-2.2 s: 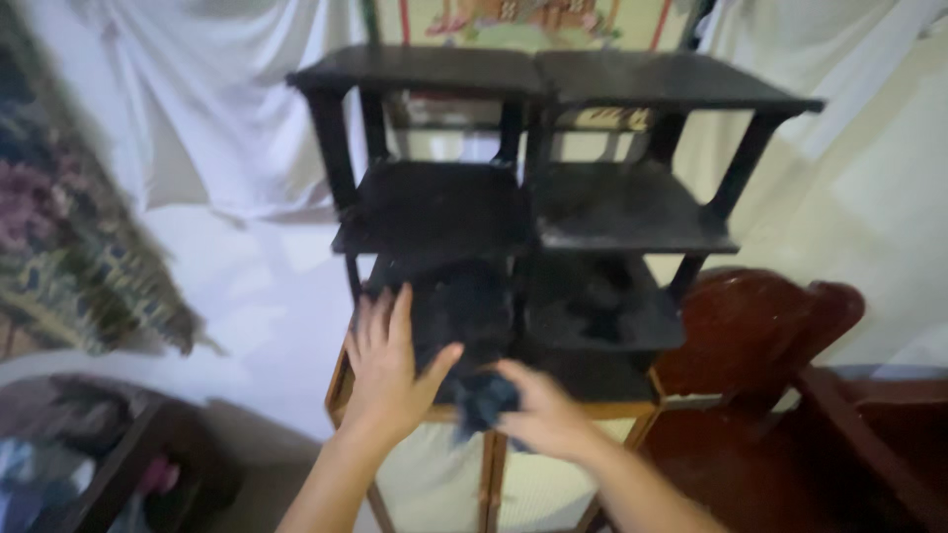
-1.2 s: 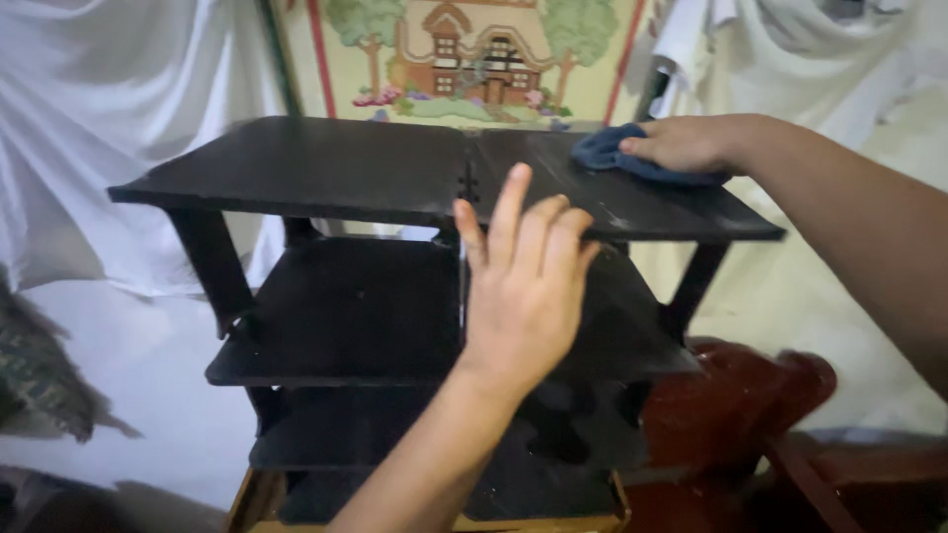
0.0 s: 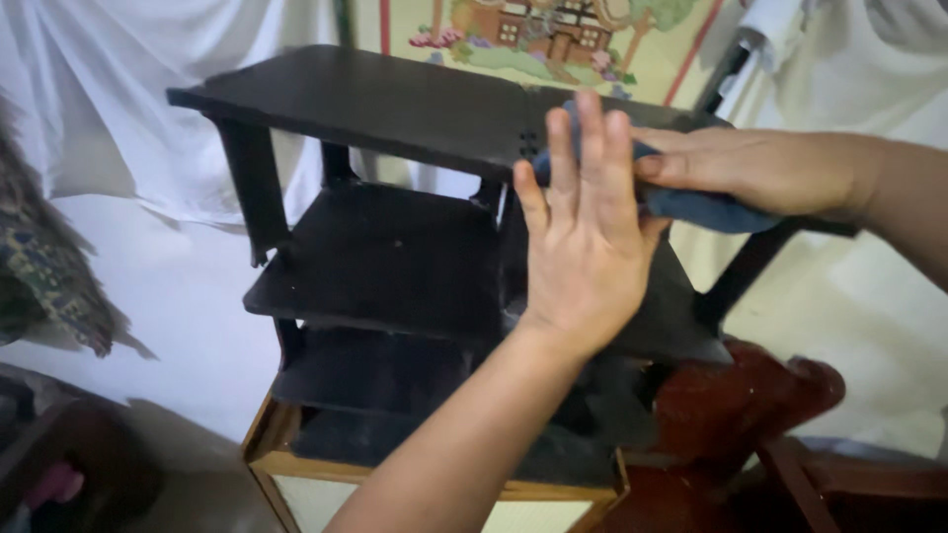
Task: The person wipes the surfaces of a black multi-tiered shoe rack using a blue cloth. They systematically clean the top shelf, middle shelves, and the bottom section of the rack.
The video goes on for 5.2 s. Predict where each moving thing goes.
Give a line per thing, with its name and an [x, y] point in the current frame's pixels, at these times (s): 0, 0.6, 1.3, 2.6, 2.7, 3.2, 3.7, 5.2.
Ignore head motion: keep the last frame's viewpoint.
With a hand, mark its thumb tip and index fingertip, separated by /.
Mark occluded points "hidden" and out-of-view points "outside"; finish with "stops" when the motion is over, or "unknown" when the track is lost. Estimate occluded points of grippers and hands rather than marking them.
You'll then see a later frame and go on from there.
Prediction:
blue cloth: [674, 190] [717, 148] outside [587, 460] [791, 409] [781, 176] [678, 126] [695, 147]
left hand: [657, 205]/[605, 127] [649, 233]/[614, 107] [264, 526]/[304, 479] [469, 462]/[452, 382] [539, 408]/[523, 309] [701, 245]/[712, 133] [643, 239]/[681, 162] [679, 259]/[765, 177]
right hand: [649, 177]/[600, 152] [710, 177]/[691, 118] outside [685, 500]/[646, 444] [858, 414]/[867, 353] [767, 150]/[750, 102] [651, 107]/[655, 96] [724, 169]/[662, 137]

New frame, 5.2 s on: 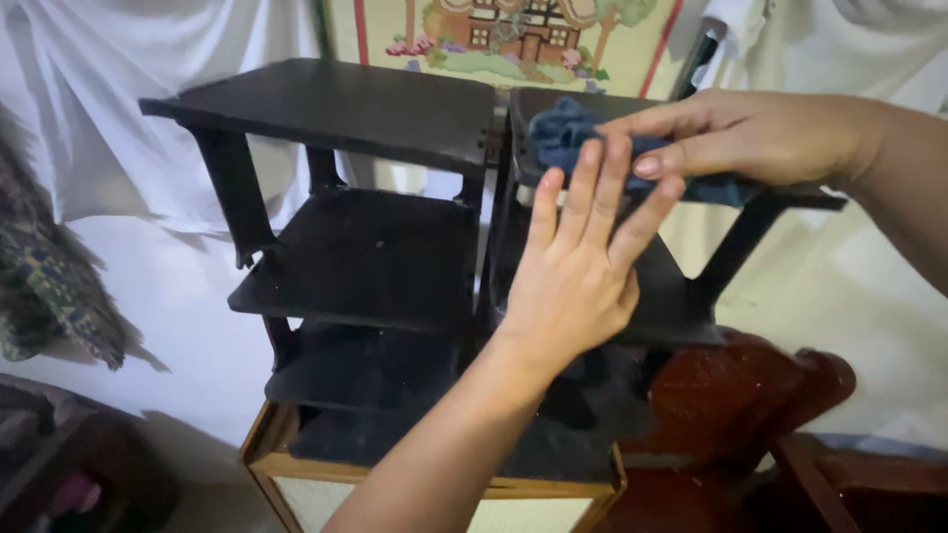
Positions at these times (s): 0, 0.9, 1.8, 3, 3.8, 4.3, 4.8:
blue cloth: [622, 151] [807, 205] [673, 103] [579, 198] [554, 497] [623, 299] [603, 245]
left hand: [620, 256]/[675, 174] [564, 260]/[589, 144] [418, 139]/[436, 158] [431, 120]/[454, 127] [543, 435]/[565, 427] [565, 379]/[554, 313] [544, 377]/[557, 316]
right hand: [644, 169]/[596, 144] [783, 231]/[814, 165] outside/[664, 12] [554, 160]/[536, 160] [596, 463]/[624, 368] [659, 244]/[662, 214] [619, 219]/[621, 170]

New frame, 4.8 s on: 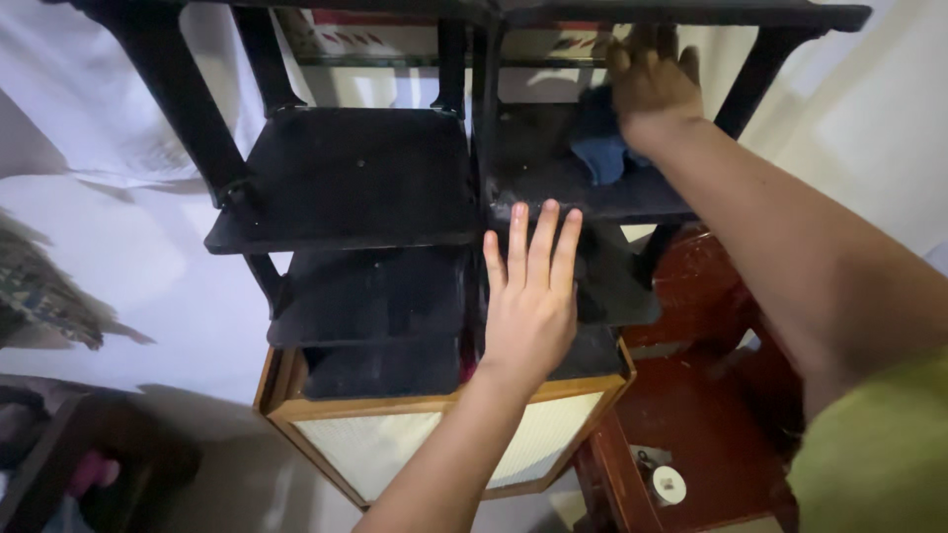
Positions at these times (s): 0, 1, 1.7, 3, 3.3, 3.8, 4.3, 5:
blue cloth: [603, 136] [579, 133] [542, 176] [566, 217] [552, 222] [555, 215] [383, 519] outside
left hand: [560, 283]/[571, 216] [536, 275]/[551, 216] [537, 283]/[556, 215] [541, 295]/[538, 211] [535, 310]/[517, 226] [471, 355]/[427, 289] [271, 454]/[231, 401] [235, 511]/[268, 509]
right hand: [620, 103]/[619, 44] [566, 93]/[558, 80] [501, 148]/[477, 128] [558, 240]/[500, 188] [560, 237]/[511, 190] [540, 247]/[529, 187] [343, 493]/[334, 469] outside

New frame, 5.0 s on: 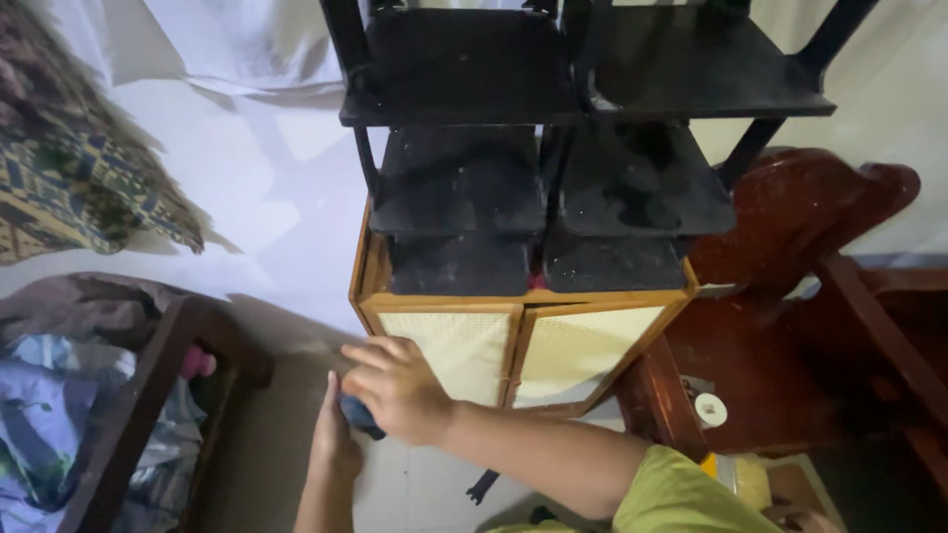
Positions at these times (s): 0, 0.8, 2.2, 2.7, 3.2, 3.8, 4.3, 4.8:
blue cloth: [358, 415] outside [596, 51] [611, 94] [609, 97] [617, 104] [597, 108] [549, 132]
left hand: [332, 377]/[354, 383] [688, 213]/[696, 126] [685, 132]/[692, 99] [686, 140]/[701, 98] [621, 164]/[608, 136] [584, 143]/[578, 133] [579, 134]/[579, 138] [553, 174]/[556, 157]
right hand: [350, 394]/[351, 388] [763, 1]/outside [563, 20]/[558, 18] [585, 77]/[573, 61] [606, 109]/[590, 89] [610, 140]/[600, 106] [621, 133]/[587, 119] [567, 182]/[546, 149]

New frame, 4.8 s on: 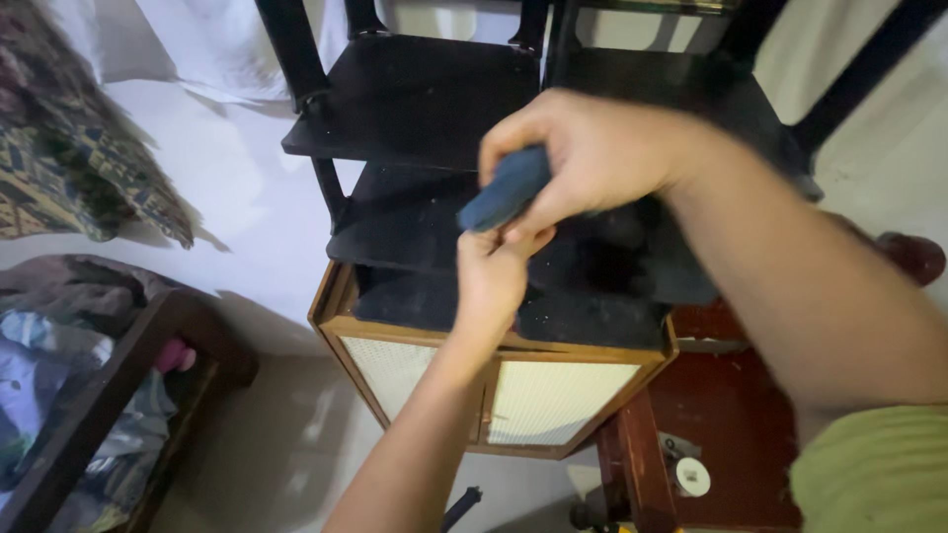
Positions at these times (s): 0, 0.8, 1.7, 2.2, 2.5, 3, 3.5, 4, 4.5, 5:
blue cloth: [507, 190] [344, 465] [834, 121] [696, 79] [701, 64] [740, 90] [743, 139] [729, 159] [723, 134] [709, 112]
left hand: [532, 222]/[537, 205] [315, 435]/[321, 420] [691, 252]/[691, 169] [720, 203]/[684, 168] [721, 200]/[688, 163] [729, 202]/[694, 167] [722, 202]/[688, 174] [707, 199]/[684, 165] [723, 200]/[684, 163] [725, 196]/[683, 157]
right hand: [519, 244]/[504, 205] [326, 470]/[324, 443] [822, 137]/[853, 59] [676, 91]/[708, 59] [686, 78]/[723, 56] [699, 114]/[734, 147] [738, 167]/[766, 157] [713, 171]/[735, 198] [699, 91]/[727, 87] [697, 65]/[698, 67]

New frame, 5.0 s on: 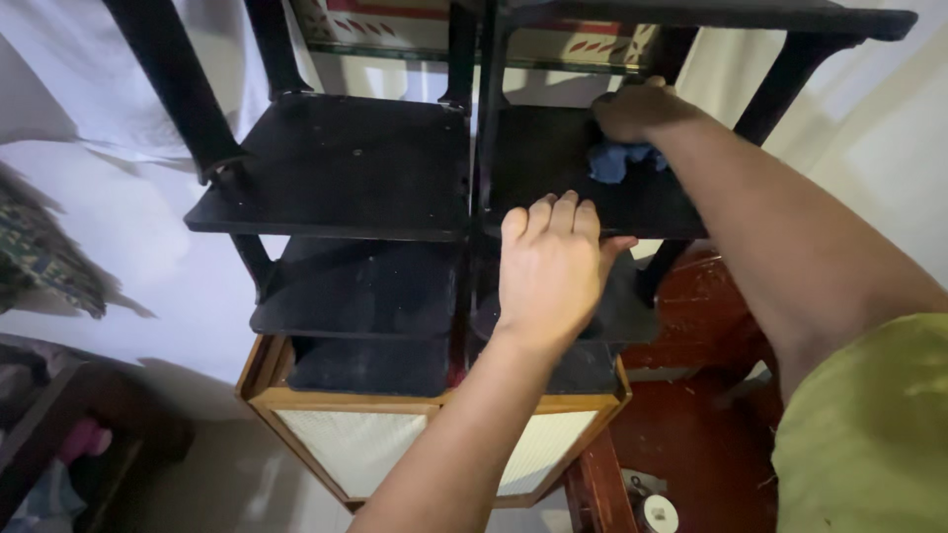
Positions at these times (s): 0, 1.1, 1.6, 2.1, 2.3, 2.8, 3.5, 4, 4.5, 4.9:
blue cloth: [619, 154] [660, 233] [585, 168] [548, 152] [541, 153] [539, 177] [624, 220] [696, 329] [636, 320] [582, 297]
left hand: [631, 241]/[586, 205] [616, 242]/[581, 214] [613, 238]/[576, 215] [605, 233]/[575, 216] [605, 232]/[572, 217] [605, 268]/[597, 185] [584, 276]/[611, 170] [563, 290]/[599, 188] [546, 368]/[533, 302] [527, 350]/[532, 304]
right hand: [601, 112]/[604, 113] [667, 218]/[666, 210] [554, 163]/[569, 168] [494, 116]/[492, 105] [502, 115]/[514, 118] [511, 166]/[523, 156] [588, 232]/[558, 204] [743, 295]/[693, 267] [683, 295]/[660, 279] [538, 291]/[575, 265]

